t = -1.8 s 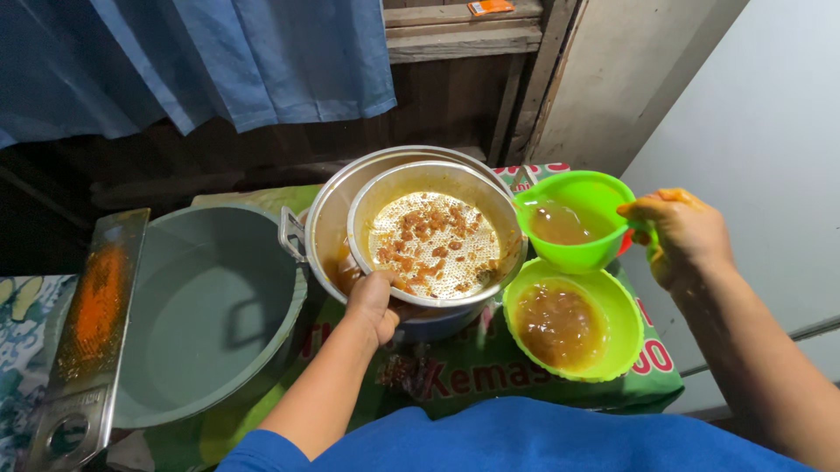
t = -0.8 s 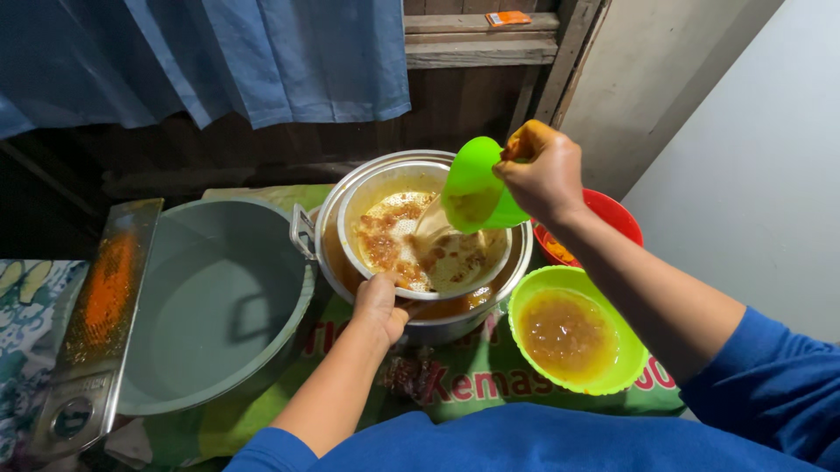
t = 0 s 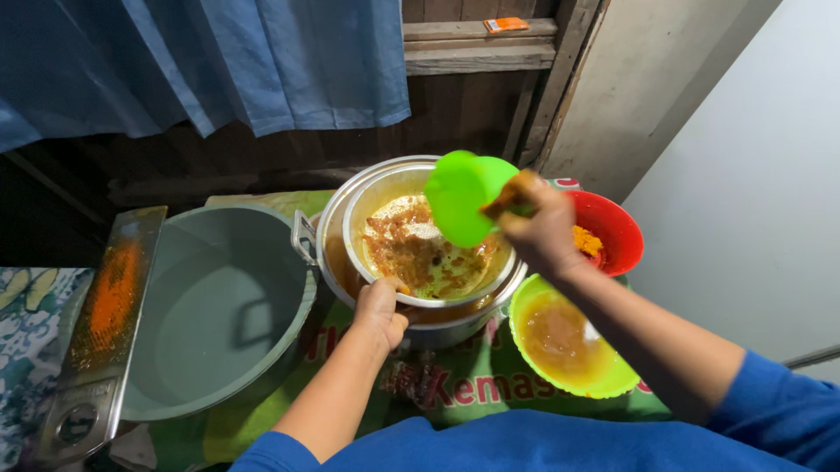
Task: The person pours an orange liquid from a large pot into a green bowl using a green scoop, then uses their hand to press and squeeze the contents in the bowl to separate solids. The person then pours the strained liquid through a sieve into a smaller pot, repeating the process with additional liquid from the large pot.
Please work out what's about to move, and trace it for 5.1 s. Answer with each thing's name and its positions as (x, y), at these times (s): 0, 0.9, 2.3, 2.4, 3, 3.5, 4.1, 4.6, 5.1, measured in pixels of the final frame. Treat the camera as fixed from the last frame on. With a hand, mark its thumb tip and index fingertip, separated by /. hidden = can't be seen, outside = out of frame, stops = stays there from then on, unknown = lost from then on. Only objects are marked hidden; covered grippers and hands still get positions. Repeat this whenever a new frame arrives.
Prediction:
green plastic scoop: (470, 197) (597, 313) (598, 272) (590, 251) (484, 211) (435, 190) (597, 240) (597, 304) (581, 334)
right hand: (497, 208)/(502, 200) (585, 348)/(585, 340) (640, 279)/(652, 275) (637, 254)/(652, 249) (495, 198)/(508, 189) (444, 245)/(446, 243) (638, 237)/(651, 231) (599, 347)/(586, 335) (568, 354)/(580, 349)

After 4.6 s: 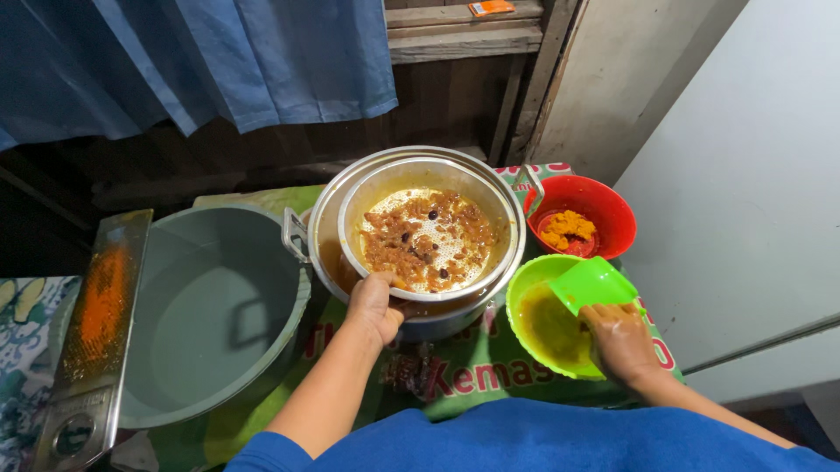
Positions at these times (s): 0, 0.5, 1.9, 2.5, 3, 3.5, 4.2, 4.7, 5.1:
green plastic scoop: (593, 287) (579, 319) (533, 231) (447, 174) (570, 213) (618, 294) (569, 321) (590, 301) hidden
right hand: (596, 330)/(584, 318) (566, 338)/(578, 332) (567, 194)/(589, 187) (467, 231)/(469, 230) (630, 191)/(641, 179) (601, 330)/(597, 325) (560, 341)/(573, 338) (617, 296)/(626, 291) (601, 216)/(619, 216)

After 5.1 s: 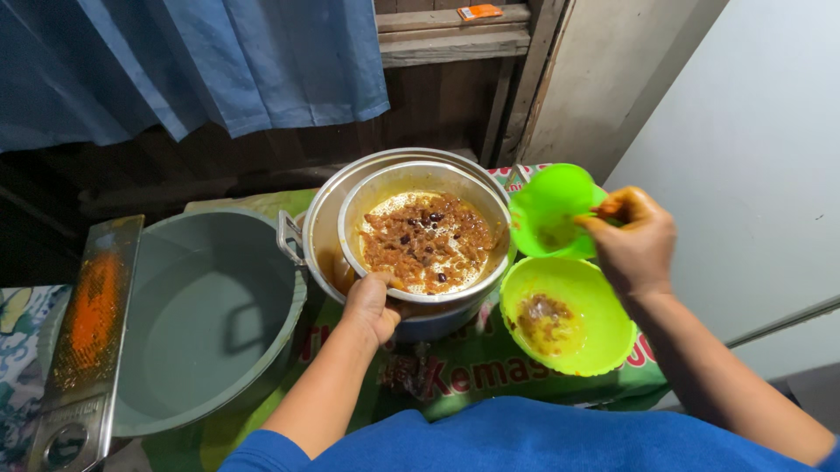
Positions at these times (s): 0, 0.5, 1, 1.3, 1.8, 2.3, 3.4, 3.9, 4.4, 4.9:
green plastic scoop: (555, 212) (470, 198) (603, 155) (594, 191) (589, 228) stops
lime green bowl: (568, 316) (568, 316) (568, 316) (568, 316) (564, 314) (587, 287) (520, 135) (480, 121) (472, 154) (473, 163)
right hand: (584, 214)/(601, 213) (482, 248)/(484, 246) (636, 189)/(653, 183) (606, 217)/(615, 213) (607, 307)/(610, 337) (630, 302)/(634, 303) (561, 166)/(563, 159) (524, 154)/(535, 141) (538, 159)/(536, 147) (530, 179)/(525, 185)

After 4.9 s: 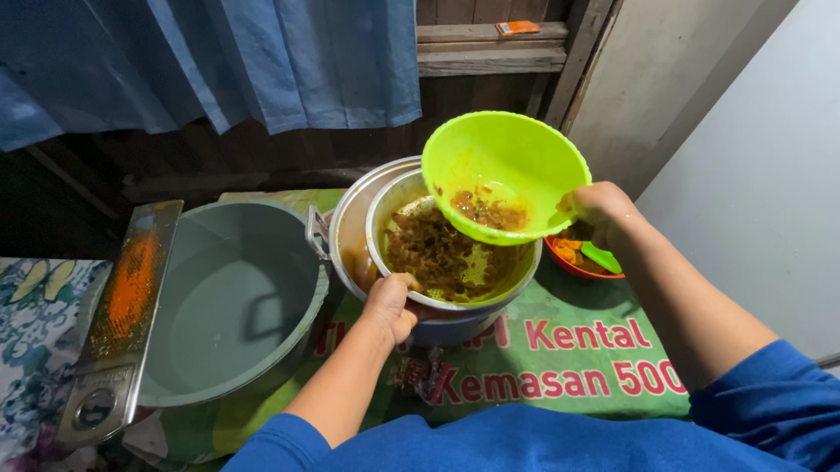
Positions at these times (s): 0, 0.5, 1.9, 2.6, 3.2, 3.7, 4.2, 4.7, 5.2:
lime green bowl: (505, 177) (513, 174) (536, 149) (623, 293) (580, 338) stops
right hand: (561, 198)/(554, 204) (584, 171)/(577, 149) (591, 183)/(593, 172) (656, 339)/(651, 350) (609, 366)/(611, 386) (546, 385)/(537, 352) (554, 249)/(552, 243) (428, 267)/(435, 245) (401, 271)/(408, 234)

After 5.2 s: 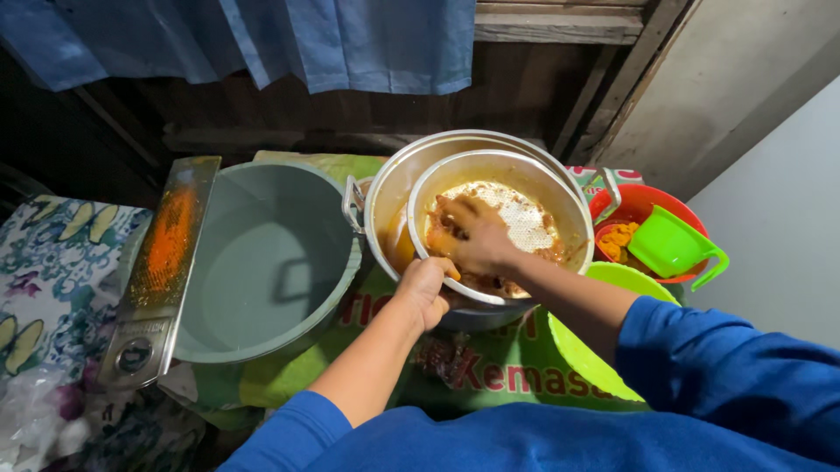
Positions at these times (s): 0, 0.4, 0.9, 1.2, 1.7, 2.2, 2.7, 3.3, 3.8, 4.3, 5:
clump of brown pulp: hidden hidden (519, 219) (518, 210) (512, 191) (508, 204) (594, 217) (598, 356) stops
clump of brown pulp: hidden hidden (527, 270) (527, 270) (527, 270) (527, 270) (527, 270) (527, 270) (524, 269) (486, 270) (482, 271)
right hand: (438, 243)/(447, 204) (464, 236)/(467, 225) (508, 178)/(496, 187) (510, 154)/(504, 195) (498, 192)/(506, 211) (503, 213)/(508, 225) (574, 173)/(580, 204) (622, 307)/(634, 309) (526, 250)/(534, 241) (512, 208)/(508, 193) (450, 203)/(446, 189)

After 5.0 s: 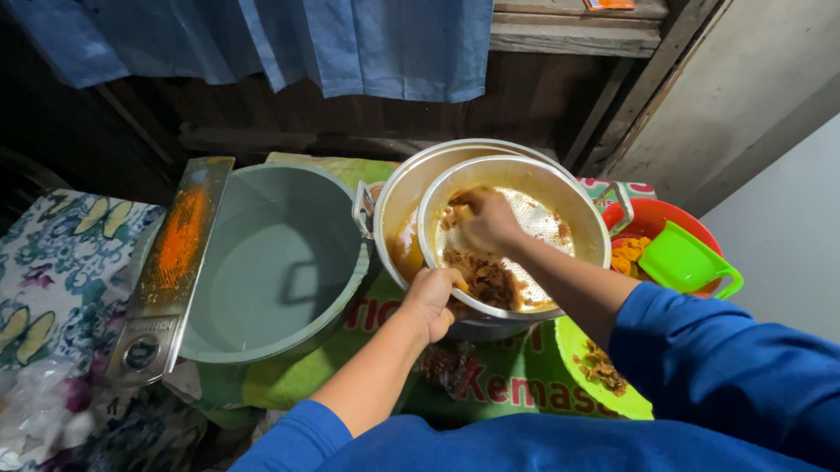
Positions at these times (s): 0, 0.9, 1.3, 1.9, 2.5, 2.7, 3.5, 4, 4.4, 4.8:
round metal sieve: (514, 236) (501, 233) (504, 235) (504, 232) (504, 230) (504, 230) (498, 230) (503, 233) (500, 231) (494, 229)
clump of brown pulp: (486, 279) (510, 283) (492, 303) (520, 234) (514, 213) (513, 213) (570, 206) (637, 312) (601, 352) (601, 352)
left hand: (462, 277)/(466, 267) (457, 277)/(463, 266) (445, 253)/(461, 258) (447, 252)/(461, 256) (448, 252)/(463, 256) (448, 252)/(462, 256) (445, 254)/(457, 256) stops
right hand: (456, 211)/(452, 197) (491, 268)/(506, 262) (467, 292)/(476, 299) (504, 182)/(493, 209) (500, 165)/(502, 208) (500, 166)/(502, 207) (584, 143)/(569, 193) (628, 310)/(611, 298) (599, 311)/(615, 327) (612, 330)/(618, 315)

